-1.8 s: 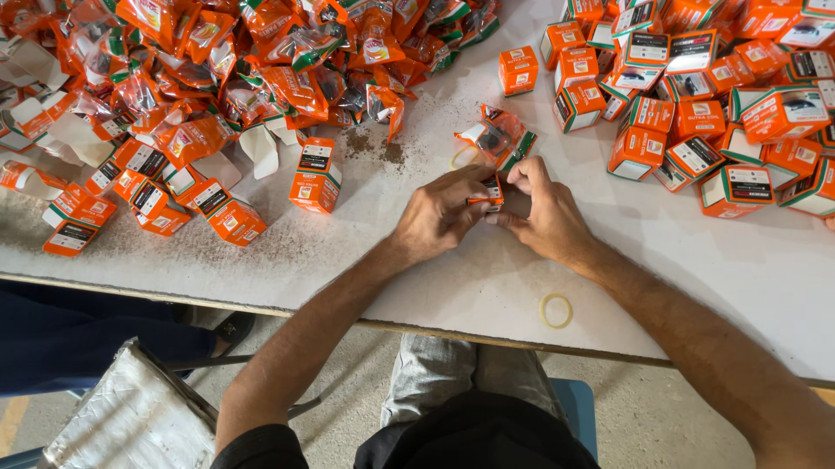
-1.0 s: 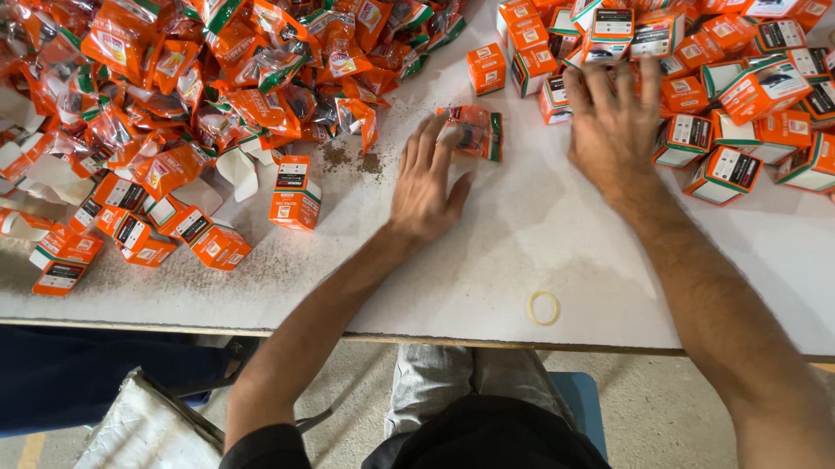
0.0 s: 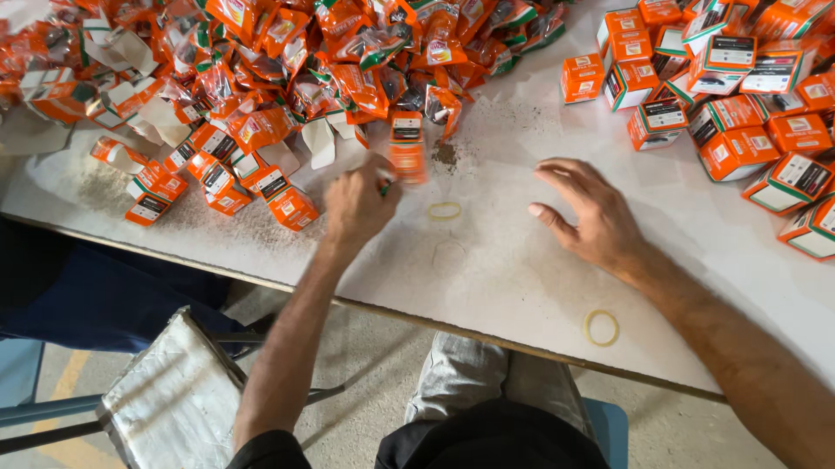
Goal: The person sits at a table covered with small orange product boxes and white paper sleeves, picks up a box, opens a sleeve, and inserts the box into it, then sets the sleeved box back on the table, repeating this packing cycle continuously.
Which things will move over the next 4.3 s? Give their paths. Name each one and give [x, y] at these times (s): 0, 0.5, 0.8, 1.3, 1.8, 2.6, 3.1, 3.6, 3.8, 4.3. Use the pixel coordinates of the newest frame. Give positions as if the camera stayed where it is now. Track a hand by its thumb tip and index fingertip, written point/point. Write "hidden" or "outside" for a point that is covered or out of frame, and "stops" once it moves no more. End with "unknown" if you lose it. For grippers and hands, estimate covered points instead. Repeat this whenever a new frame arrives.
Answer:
orange plastic packet: [385, 186] [455, 177] [512, 183] [520, 178] [552, 194] [534, 199] hidden hidden hidden hidden
small orange box: [407, 146] [487, 156] [557, 196] [546, 183] [551, 197] [537, 198] [542, 200] [543, 197] [539, 200] [545, 191]
left hand: [401, 180]/[388, 169] [469, 183]/[461, 146] [513, 200]/[515, 161] [515, 201]/[511, 168] [544, 202]/[542, 188] [520, 188]/[539, 182] [534, 194]/[550, 173] [543, 220]/[548, 199] [538, 218]/[546, 198] [531, 226]/[540, 203]
right hand: [532, 209]/[539, 168] [519, 227]/[544, 147] [538, 223]/[550, 164] [541, 213]/[554, 170] [534, 225]/[548, 179] [539, 224]/[548, 179] [536, 225]/[559, 192] [541, 222]/[567, 182] [539, 221]/[555, 189] [556, 220]/[557, 205]

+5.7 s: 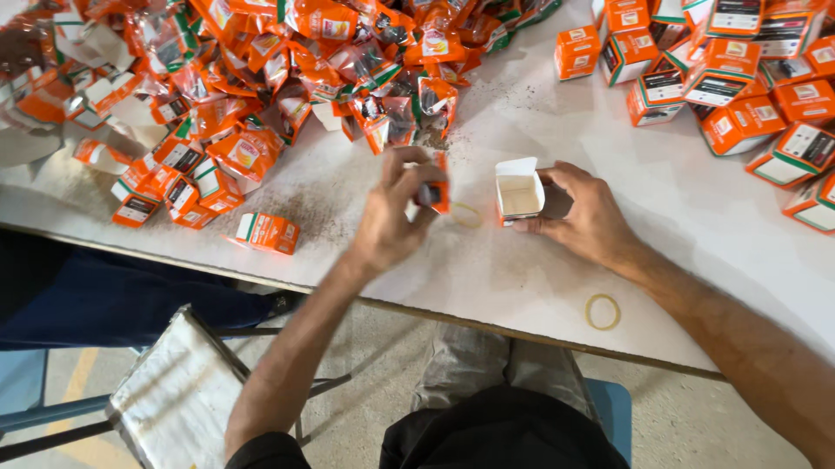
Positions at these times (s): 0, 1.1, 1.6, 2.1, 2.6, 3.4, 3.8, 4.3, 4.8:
small orange box: [519, 194] [512, 190] [513, 192] [516, 202] [515, 199] [665, 23] stops
orange plastic packet: [434, 185] [520, 193] [516, 198] hidden hidden hidden hidden hidden hidden
small orange box: [334, 117] [334, 117] [334, 117] [334, 117] [334, 117] [493, 220] [524, 196] [530, 194] [517, 188]
orange plastic packet: [388, 124] [388, 124] [388, 124] [388, 124] [388, 124] [388, 124] [389, 120] [513, 200] [527, 195]
left hand: [429, 206]/[435, 179] [513, 189]/[516, 173] [508, 189]/[512, 183] [515, 221]/[515, 195] [512, 232]/[515, 210] [483, 218]/[485, 199] [407, 160]/[405, 103] [503, 225]/[503, 206] [518, 195]/[518, 179]
right hand: [517, 231]/[529, 177] [511, 226]/[545, 169] [517, 230]/[521, 195] [518, 221]/[545, 183] [525, 226]/[527, 208] [494, 246]/[499, 183] [515, 223]/[535, 170] [525, 221]/[525, 175] [513, 228]/[519, 176]

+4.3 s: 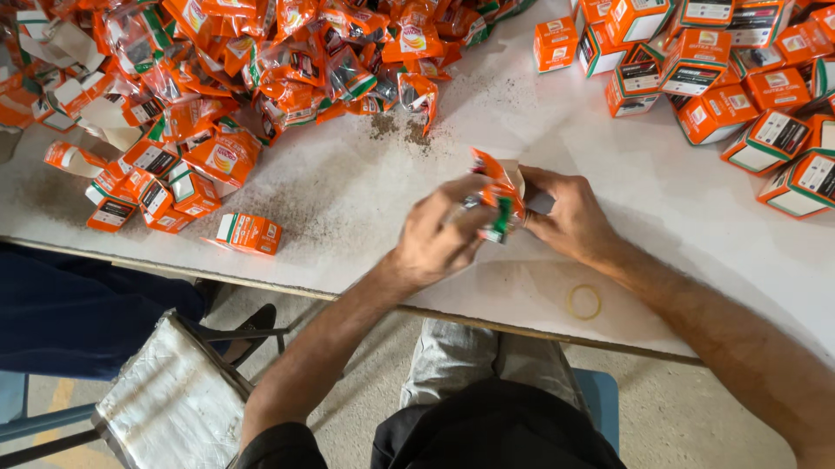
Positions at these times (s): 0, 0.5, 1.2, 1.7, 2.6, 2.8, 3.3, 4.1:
small orange box: [513, 189] [500, 182] [492, 186] [498, 197] [493, 196] [495, 197] [615, 120] hidden
left hand: [487, 220]/[486, 202] [501, 190]/[501, 174] [485, 179]/[491, 177] [480, 196]/[494, 174] [494, 226]/[498, 204] [477, 226]/[497, 210] [488, 176]/[481, 140] outside
right hand: [510, 215]/[507, 169] [497, 223]/[502, 170] [506, 218]/[501, 186] [504, 219]/[507, 193] [509, 216]/[502, 199] [512, 218]/[511, 211] [584, 152]/[596, 102] [619, 111]/[616, 64]

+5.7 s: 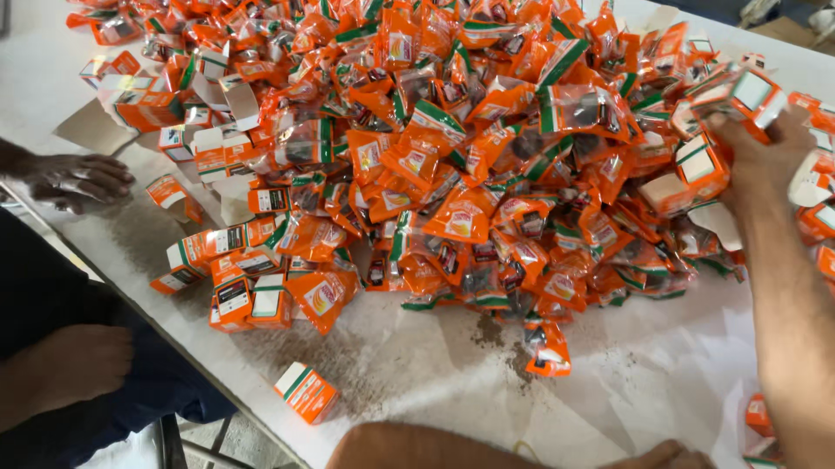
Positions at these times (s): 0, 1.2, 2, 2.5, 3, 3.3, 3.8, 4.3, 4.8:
small orange box: hidden [691, 233] [442, 396] stops
small orange box: hidden hidden hidden hidden [559, 227] [550, 246] [550, 246] [550, 246] hidden
small orange box: hidden hidden hidden hidden hidden hidden hidden [727, 76] [584, 183]
right hand: [704, 123]/[717, 103] [655, 229]/[700, 200] [670, 147]/[675, 103] [696, 138]/[702, 98] [567, 307]/[568, 244] [741, 95]/[747, 85] [665, 144]/[664, 89] [705, 107]/[719, 83] [670, 234]/[680, 182]

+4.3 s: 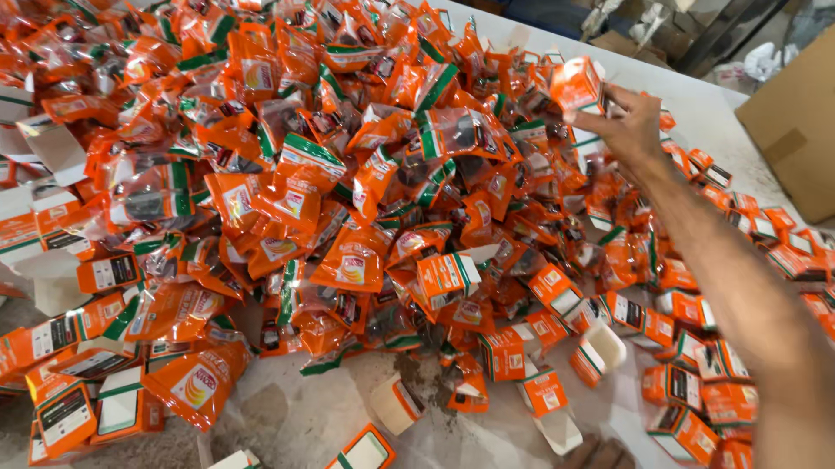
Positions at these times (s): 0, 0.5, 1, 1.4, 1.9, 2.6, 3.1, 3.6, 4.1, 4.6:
small orange box: [577, 87] [473, 201] stops
left hand: outside/[633, 453] outside outside outside outside outside outside [392, 422]/[370, 378] [459, 281]/[443, 224] [436, 425]/[447, 387]
right hand: [563, 117]/[571, 94] [553, 240]/[554, 189] [577, 216]/[580, 206] [637, 135]/[634, 108] [602, 172]/[596, 154] [642, 219]/[650, 215] [582, 277]/[593, 275] outside outside/[567, 463] outside

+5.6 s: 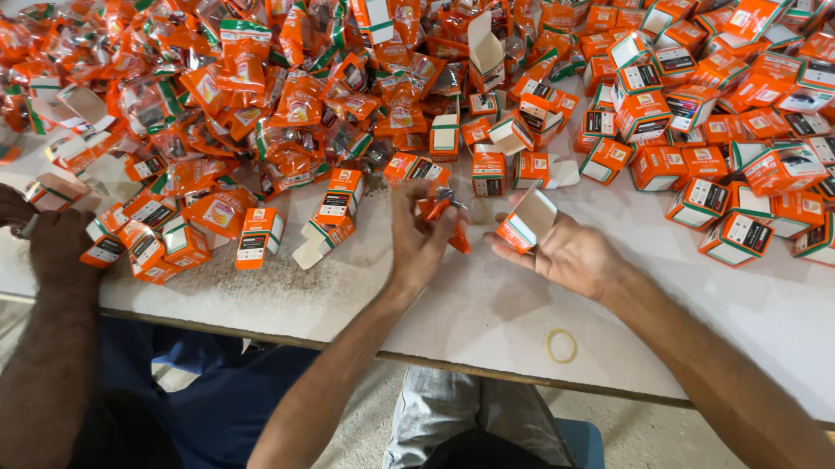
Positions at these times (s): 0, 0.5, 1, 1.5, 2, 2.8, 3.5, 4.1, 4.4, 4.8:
small orange box: [526, 221] [500, 259] [492, 257] [481, 252] [473, 255] [473, 262] [480, 262] [490, 268] [651, 125] hidden
orange plastic packet: [444, 215] [472, 251] [488, 229] [492, 258] [479, 258] [479, 265] hidden hidden hidden hidden
left hand: [451, 211]/[431, 183] [467, 280]/[477, 273] [480, 279]/[489, 243] [488, 276]/[493, 256] [475, 245]/[468, 247] [468, 252]/[470, 252] [485, 278]/[485, 264] [467, 292]/[489, 271] [472, 262]/[470, 234] [453, 211]/[442, 182]
right hand: [540, 242]/[514, 203] [498, 287]/[505, 245] [480, 295]/[497, 232] [485, 291]/[493, 240] [481, 288]/[496, 236] [487, 291]/[482, 260] [487, 287]/[501, 246] [496, 286]/[479, 241] [619, 178]/[671, 130] [499, 271]/[502, 235]

